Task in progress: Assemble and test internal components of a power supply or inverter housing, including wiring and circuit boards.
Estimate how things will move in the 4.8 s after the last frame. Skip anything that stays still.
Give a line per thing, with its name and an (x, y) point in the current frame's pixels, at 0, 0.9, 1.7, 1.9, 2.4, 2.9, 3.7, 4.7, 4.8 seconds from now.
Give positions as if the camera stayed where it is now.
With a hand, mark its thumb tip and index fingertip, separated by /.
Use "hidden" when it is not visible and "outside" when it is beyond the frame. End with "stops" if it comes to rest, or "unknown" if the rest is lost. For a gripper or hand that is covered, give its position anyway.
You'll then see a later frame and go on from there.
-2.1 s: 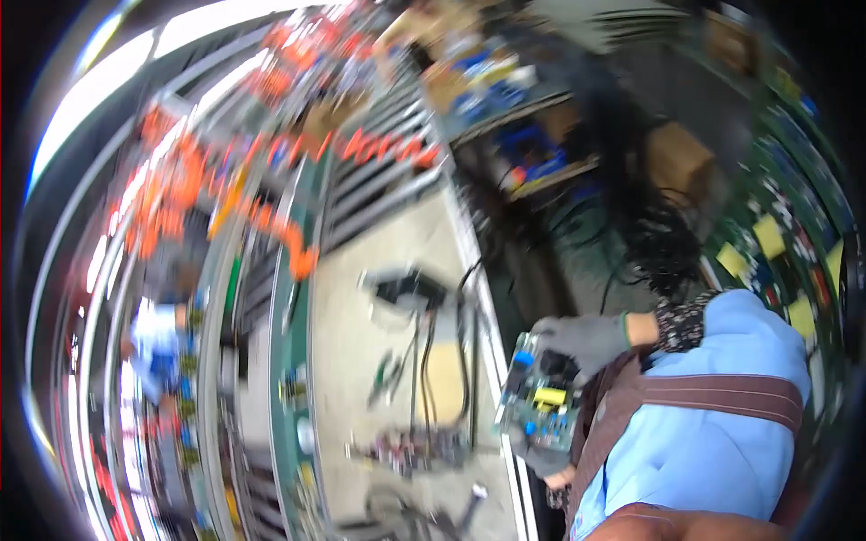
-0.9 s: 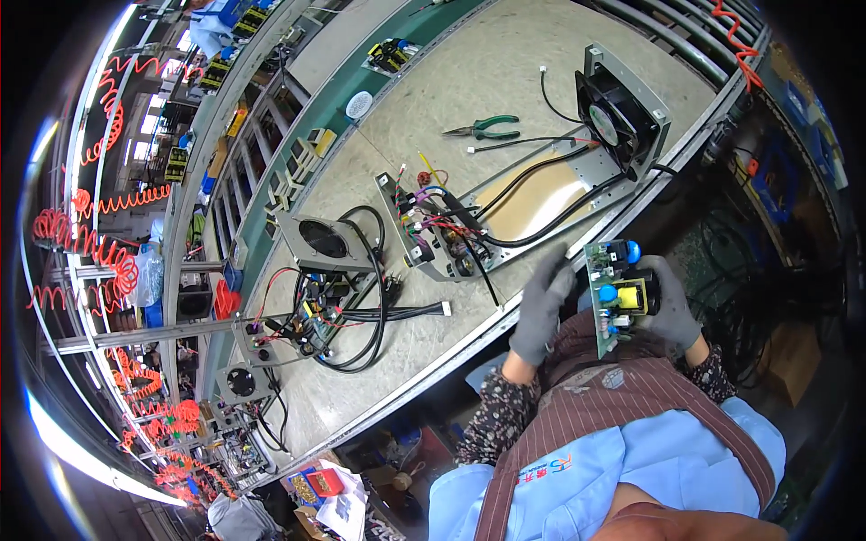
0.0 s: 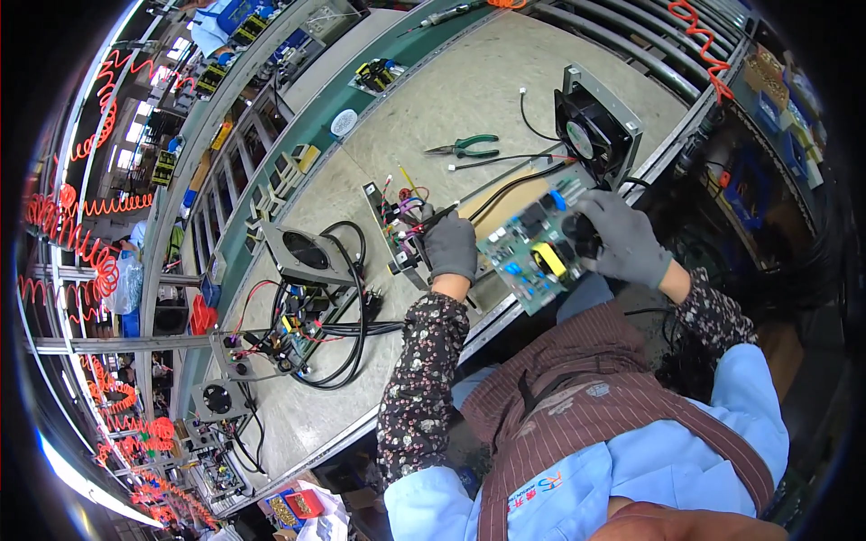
green circuit board: (544, 246) (506, 219) (511, 211) stops
black power cable: (636, 181) (636, 181) (636, 181) (646, 186) (648, 183) (653, 166) (651, 181) (648, 170) (647, 172)
left hand: (463, 230)/(464, 233) (486, 254)/(464, 233) (484, 272)/(469, 253) (481, 260)/(451, 242) (466, 228)/(443, 224) (460, 223)/(451, 224) (455, 236)/(448, 240) (449, 261)/(442, 240) (449, 261)/(439, 242)
right hand: (590, 259)/(581, 210) (550, 219)/(545, 190) (598, 218)/(597, 200) (658, 197)/(663, 187) (668, 190)/(660, 187) (654, 166)/(651, 169) (662, 182)/(654, 184) (647, 177)/(643, 177) (646, 180)/(643, 179)

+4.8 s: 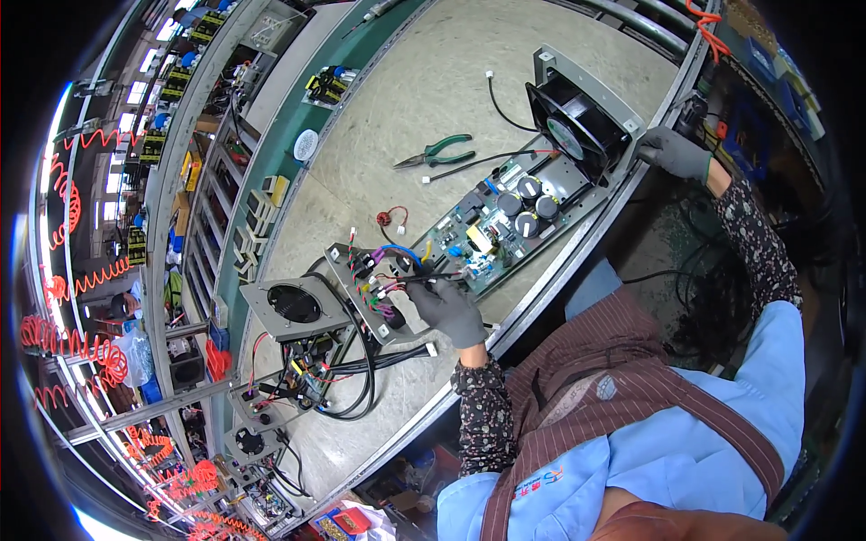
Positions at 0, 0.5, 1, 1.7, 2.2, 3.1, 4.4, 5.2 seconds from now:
black power cable: (641, 147) (640, 153) (635, 157) (626, 159) (638, 166) stops
left hand: (438, 282)/(424, 264) (488, 309)/(464, 296) (470, 297)/(442, 293) (482, 271)/(453, 257) (480, 256)/(455, 258) (483, 251)/(459, 252) (459, 261)/(448, 247) (480, 287)/(463, 264)
right hand: (641, 155)/(637, 153) (642, 153)/(633, 151) (637, 154)/(630, 154) (634, 160)/(625, 154) (555, 233)/(546, 192) (534, 232)/(508, 185) (536, 230)/(511, 184) (537, 225)/(512, 177)

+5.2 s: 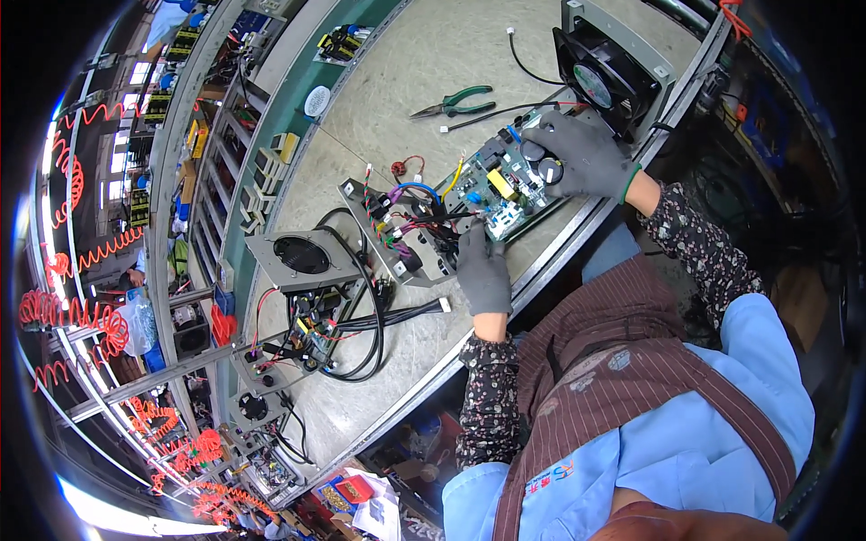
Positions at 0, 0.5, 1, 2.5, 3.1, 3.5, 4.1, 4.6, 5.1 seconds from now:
green circuit board: (511, 179) (515, 176) (513, 180) (517, 194) (518, 198) (515, 199) (512, 179) (519, 173) (521, 171)
left hand: (498, 244)/(481, 220) (501, 241)/(483, 218) (501, 240)/(484, 221) (507, 248)/(490, 235) (507, 250)/(492, 238) (508, 250)/(490, 237) (500, 243)/(487, 224) stops
right hand: (559, 183)/(533, 132) (550, 148)/(533, 120) (538, 202)/(500, 144) (467, 156)/(470, 152) (465, 181)/(468, 169) (463, 183)/(461, 167) (489, 190)/(473, 146) (516, 221)/(489, 173) (510, 212)/(493, 174)

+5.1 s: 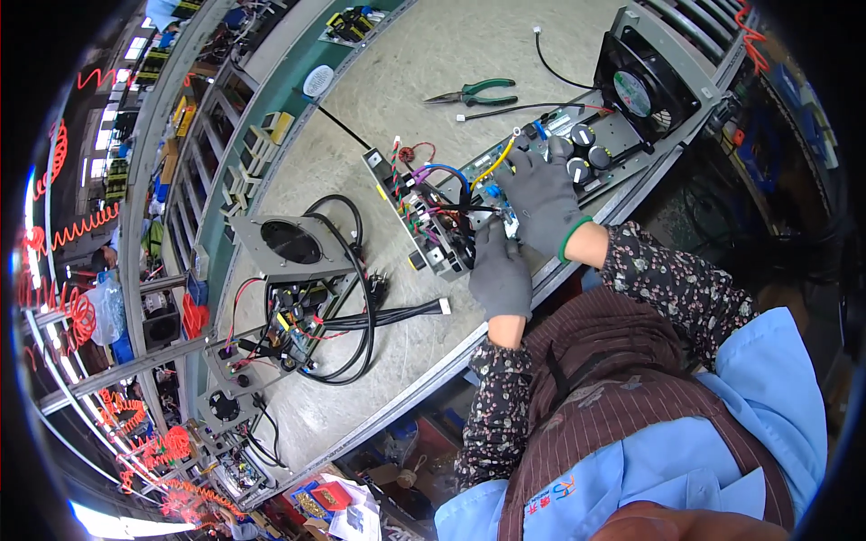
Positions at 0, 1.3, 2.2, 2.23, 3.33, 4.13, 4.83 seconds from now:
green-handled pliers: (471, 95) (579, 265) (545, 276) (545, 276) (590, 248) (443, 72) (443, 72)
left hand: (510, 243)/(499, 221) (500, 237)/(489, 214) (499, 239)/(490, 216) (499, 239)/(490, 216) (512, 232)/(488, 211) (480, 327)/(480, 316) (506, 315)/(504, 306)
right hand: (519, 213)/(504, 172) (597, 274)/(573, 278) (552, 270)/(561, 289) (549, 269)/(558, 289) (598, 273)/(580, 280) (486, 81)/(484, 68) (555, 116)/(547, 103)

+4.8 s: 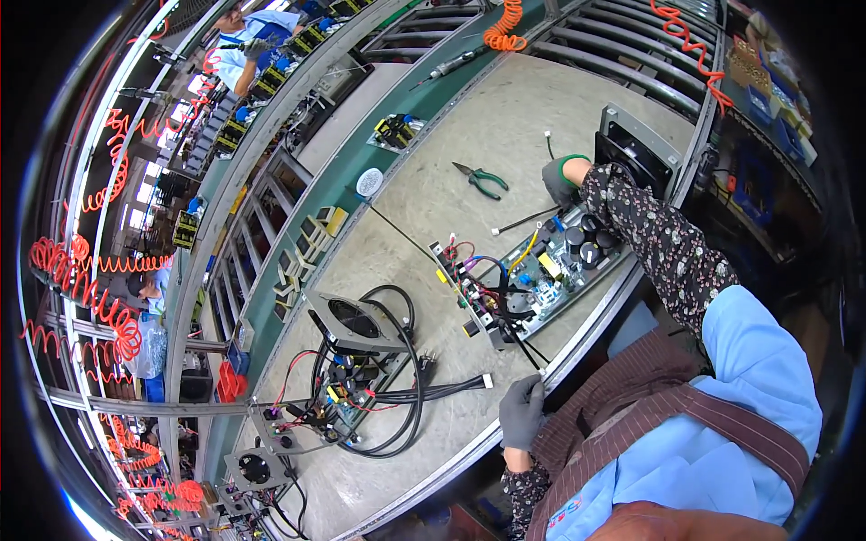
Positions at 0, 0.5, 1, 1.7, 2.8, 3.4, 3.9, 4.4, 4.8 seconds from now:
round white dish of screws: (369, 181) (369, 181) (369, 181) (375, 180) (482, 395) (514, 377) (570, 349) (597, 314) (594, 315)
pneumatic screwdriver with orange hose: (706, 165) (706, 165) (706, 165) hidden (712, 153) (766, 181) (701, 310) (653, 283) (637, 272)
left hand: (543, 384)/(541, 377) (543, 374)/(542, 373) (417, 277)/(411, 277) (386, 181)/(386, 181) (498, 413)/(493, 410) (535, 390)/(529, 388) (583, 370)/(582, 368) (610, 335)/(605, 328) (610, 336)/(605, 329)
right hand: (574, 207)/(567, 195) (569, 199)/(562, 184) (594, 263)/(602, 240) (600, 305)/(610, 286) (695, 165)/(702, 162) (774, 171)/(738, 149) (658, 320)/(663, 283) (612, 300)/(606, 281) (604, 291)/(599, 274)

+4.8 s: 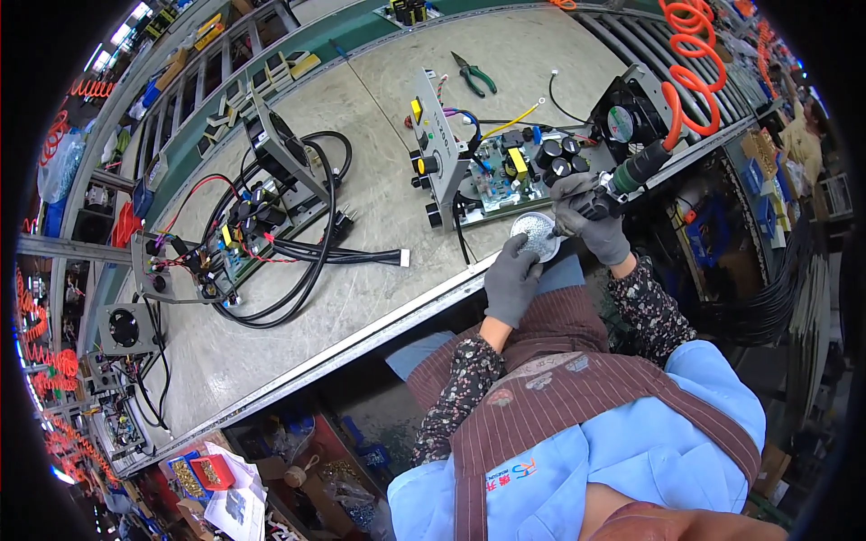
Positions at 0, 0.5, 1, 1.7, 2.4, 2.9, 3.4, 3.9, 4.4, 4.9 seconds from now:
pneumatic screwdriver with orange hose: (620, 184) (617, 186) (611, 196) (603, 201) (624, 201) (670, 142) (655, 131) (671, 148) (621, 183) (617, 191)
right hand: (559, 211)/(561, 192) (559, 211)/(561, 194) (555, 218)/(555, 199) (554, 227)/(551, 211) (559, 221)/(561, 201) (613, 148)/(620, 134) (600, 143)/(608, 131) (608, 156)/(615, 141) (558, 203)/(557, 187) (556, 211)/(558, 194)

